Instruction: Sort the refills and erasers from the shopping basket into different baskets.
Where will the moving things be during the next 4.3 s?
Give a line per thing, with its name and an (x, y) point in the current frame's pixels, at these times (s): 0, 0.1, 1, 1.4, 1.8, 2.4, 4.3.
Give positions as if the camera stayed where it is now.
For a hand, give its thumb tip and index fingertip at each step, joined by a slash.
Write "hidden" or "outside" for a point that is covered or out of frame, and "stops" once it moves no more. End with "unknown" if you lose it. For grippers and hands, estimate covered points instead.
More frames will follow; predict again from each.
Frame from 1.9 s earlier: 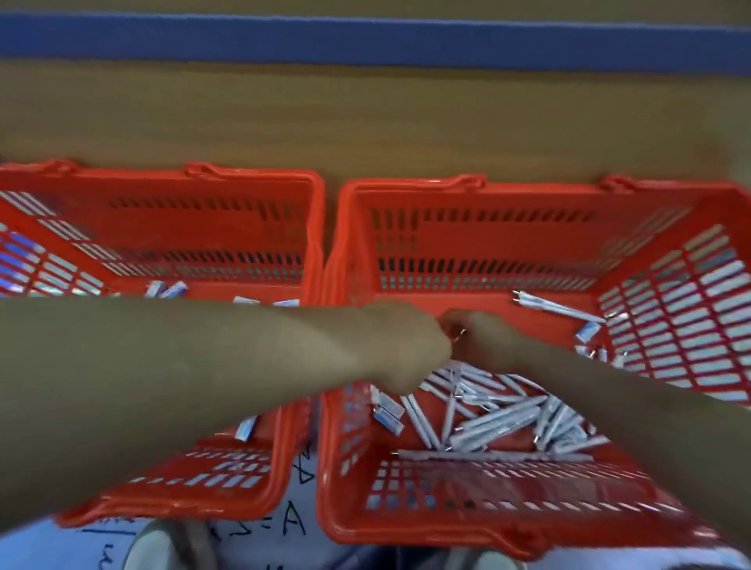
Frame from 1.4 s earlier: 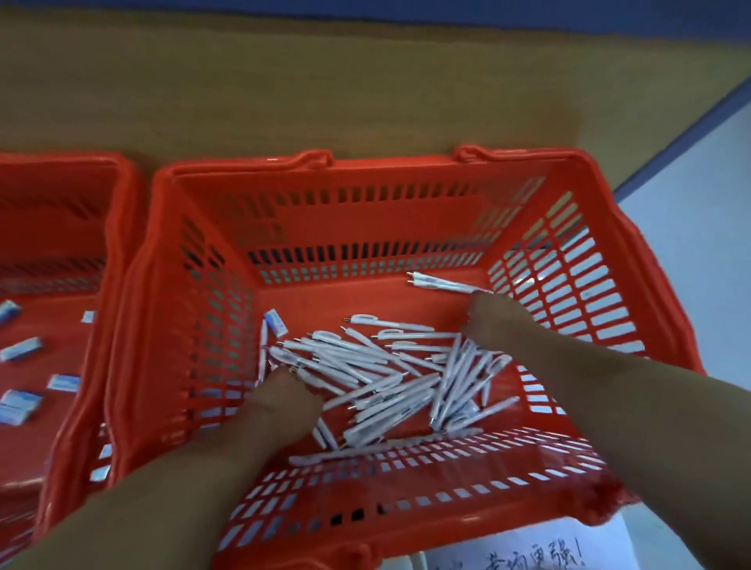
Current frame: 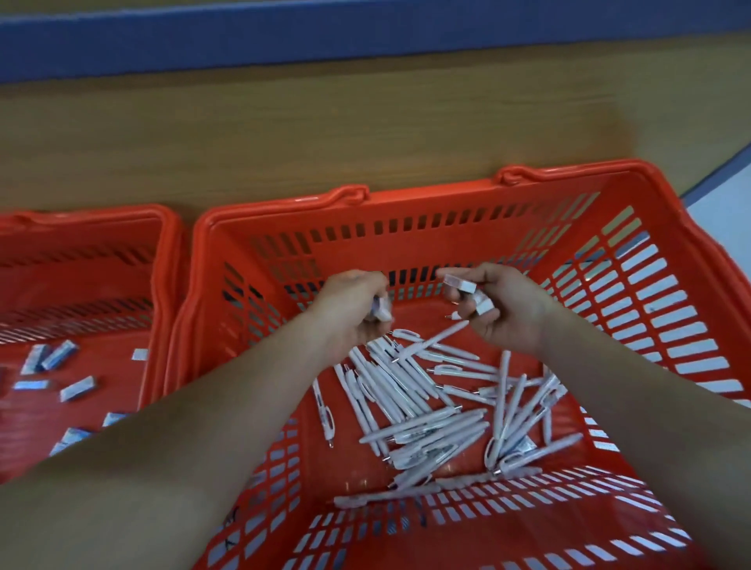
blue and white Pilot eraser: (460, 283) (456, 268) hidden hidden hidden hidden hidden
blue and white Pilot eraser: (482, 303) (469, 289) hidden hidden hidden hidden hidden
left hand: (381, 293)/(392, 290) (387, 283)/(401, 273) outside/(6, 317) (327, 357)/(356, 361) (434, 475)/(461, 467) (392, 420)/(424, 414) outside
right hand: (461, 283)/(437, 275) (455, 268)/(432, 258) (126, 284)/(85, 255) (448, 372)/(431, 370) (525, 444)/(492, 415) (509, 446)/(530, 438) (76, 375)/(86, 365)

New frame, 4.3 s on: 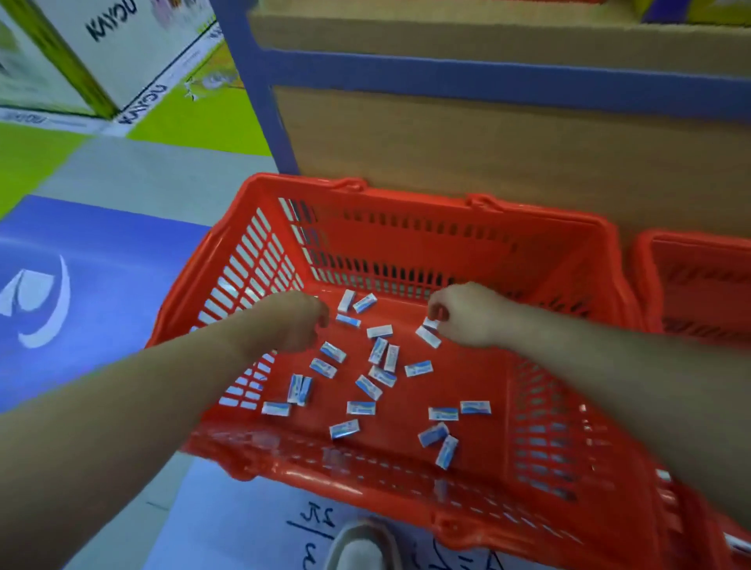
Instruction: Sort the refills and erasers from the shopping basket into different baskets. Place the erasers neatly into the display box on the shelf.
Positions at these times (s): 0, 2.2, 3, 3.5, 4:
blue and white Pilot eraser: (431, 324) (629, 164) hidden hidden hidden
blue and white Pilot eraser: (428, 337) (726, 190) hidden hidden hidden
left hand: (310, 329)/(325, 318) (695, 188)/outside unknown
right hand: (436, 325)/(431, 320) (673, 140)/(627, 108) unknown

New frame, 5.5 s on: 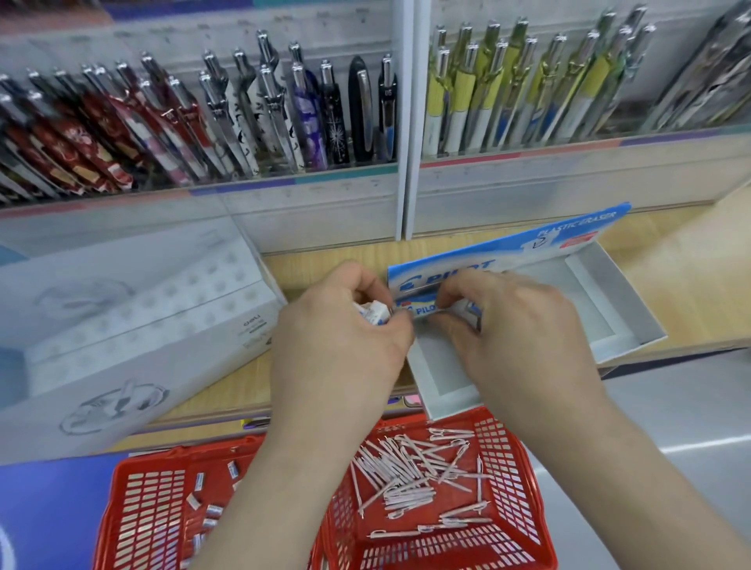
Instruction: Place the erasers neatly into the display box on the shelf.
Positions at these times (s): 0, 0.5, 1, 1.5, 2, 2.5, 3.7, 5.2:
blue and white Pilot eraser: (472, 310) (487, 304) (491, 316) (480, 336) (436, 322) (421, 318) (430, 322) (430, 322)
blue and white Pilot eraser: (374, 313) (372, 293) (433, 388) (425, 382) (356, 354) (368, 351) (460, 352) (431, 342)
blue and white Pilot eraser: hidden hidden (415, 374) (379, 366) (344, 348) (350, 343) (380, 404) (348, 353)
left hand: (411, 307)/(390, 306) (409, 284)/(387, 289) (549, 384)/(495, 304) (442, 304)/(467, 358) (399, 316)/(411, 319) (416, 321)/(406, 307) (500, 413)/(471, 323) (372, 316)/(390, 259)
right hand: (433, 329)/(445, 314) (426, 300)/(447, 307) (506, 287)/(489, 260) (498, 370)/(491, 316) (450, 329)/(442, 304) (431, 333)/(430, 309) (459, 365)/(444, 329) (414, 362)/(439, 358)

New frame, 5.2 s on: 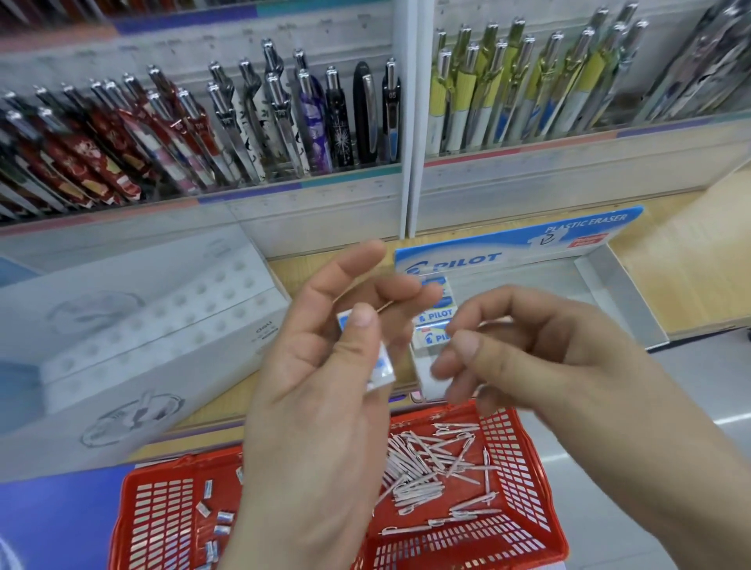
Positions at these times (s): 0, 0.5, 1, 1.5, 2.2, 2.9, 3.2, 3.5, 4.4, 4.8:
blue and white Pilot eraser: (368, 350) (448, 338) (491, 367) (502, 333) (446, 347) (459, 367) (440, 360) (434, 349) (432, 334) (432, 334)
left hand: (389, 313)/(405, 257) (455, 349)/(458, 283) (502, 390)/(484, 355) (430, 348)/(451, 325) (460, 362)/(456, 321) (436, 335)/(448, 324) (447, 362)/(442, 318) (446, 351)/(435, 315) (227, 559)/(253, 527) outside
right hand: (431, 356)/(455, 351) (479, 375)/(458, 342) (462, 388)/(453, 315) (492, 336)/(488, 306) (460, 332)/(468, 331) (465, 364)/(456, 354) (444, 351)/(473, 345) (438, 343)/(435, 301) (305, 563)/(269, 547) outside

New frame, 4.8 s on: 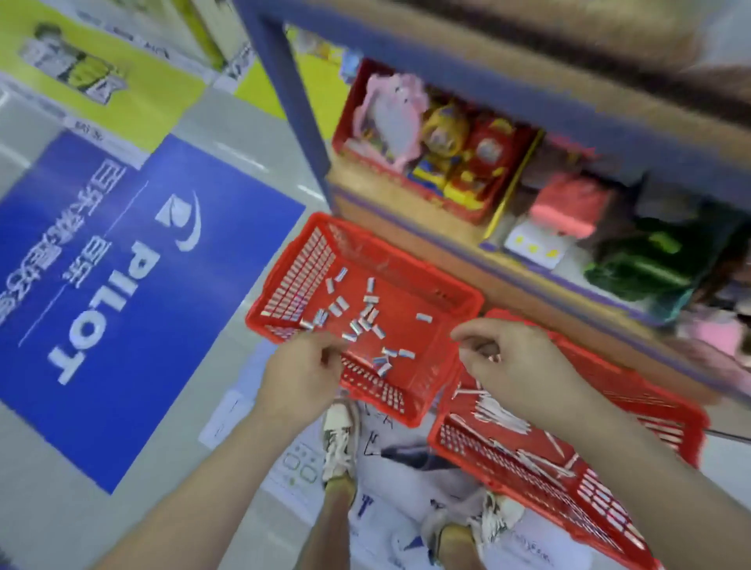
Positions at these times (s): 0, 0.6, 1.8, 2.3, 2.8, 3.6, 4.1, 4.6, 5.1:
blue and white Pilot eraser: (406, 354) (406, 354) (400, 317) (409, 312) (437, 297) hidden outside outside outside
blue and white Pilot eraser: (390, 353) (390, 353) (401, 333) (418, 337) (475, 347) hidden hidden hidden hidden
blue and white Pilot eraser: hidden (379, 329) (379, 329) (374, 321) (398, 293) outside outside outside hidden
blue and white Pilot eraser: hidden (365, 323) (368, 327) (365, 332) (385, 303) hidden outside outside hidden
left hand: (330, 351)/(347, 349) (359, 329)/(367, 315) (366, 318)/(375, 313) (374, 316)/(384, 311) (439, 299)/(429, 287) unknown
right hand: (463, 352)/(446, 340) (402, 350)/(400, 332) (398, 317)/(397, 321) unknown

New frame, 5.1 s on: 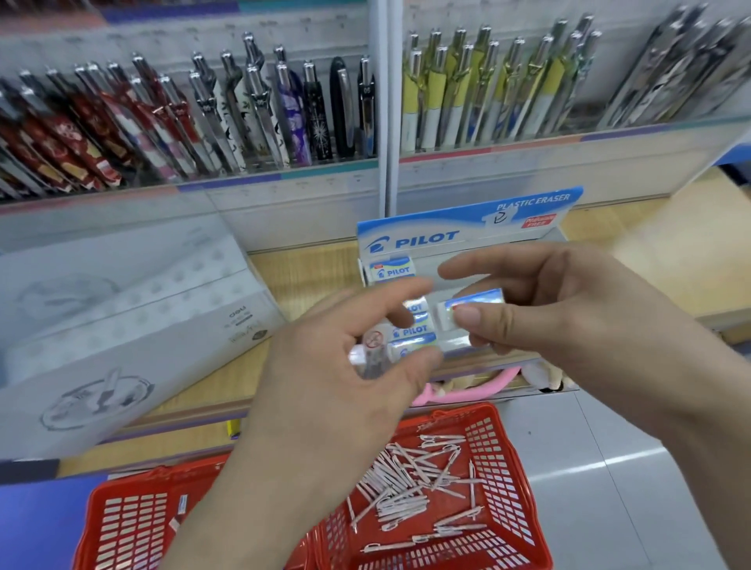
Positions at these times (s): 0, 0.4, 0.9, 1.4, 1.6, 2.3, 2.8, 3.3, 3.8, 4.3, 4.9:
blue and white Pilot eraser: (472, 308) (459, 293) (437, 261) stops
blue and white Pilot eraser: (375, 343) (379, 323) (352, 303) (329, 290) (389, 305) (466, 284) (442, 283) stops
blue and white Pilot eraser: (359, 356) (365, 336) (346, 325) (329, 316) (357, 331) (344, 317) (341, 318) (352, 312) (434, 327) (513, 297) (450, 301)
left hand: (448, 354)/(452, 288) (431, 310)/(443, 289) (385, 288)/(386, 254) (351, 307)/(367, 269) (419, 327)/(406, 221) (411, 297)/(413, 285) (387, 299)/(384, 276) (351, 327)/(401, 248) (461, 346)/(457, 200) (457, 332)/(465, 319) (404, 311)/(428, 291)
right hand: (461, 323)/(437, 285) (462, 313)/(457, 282) (460, 269)/(449, 248) (478, 251)/(469, 253) (428, 283)/(408, 263) (472, 301)/(459, 271) (454, 283)/(449, 268) (470, 274)/(468, 266) (424, 333)/(425, 305) (518, 281)/(476, 263) (445, 285)/(457, 282)

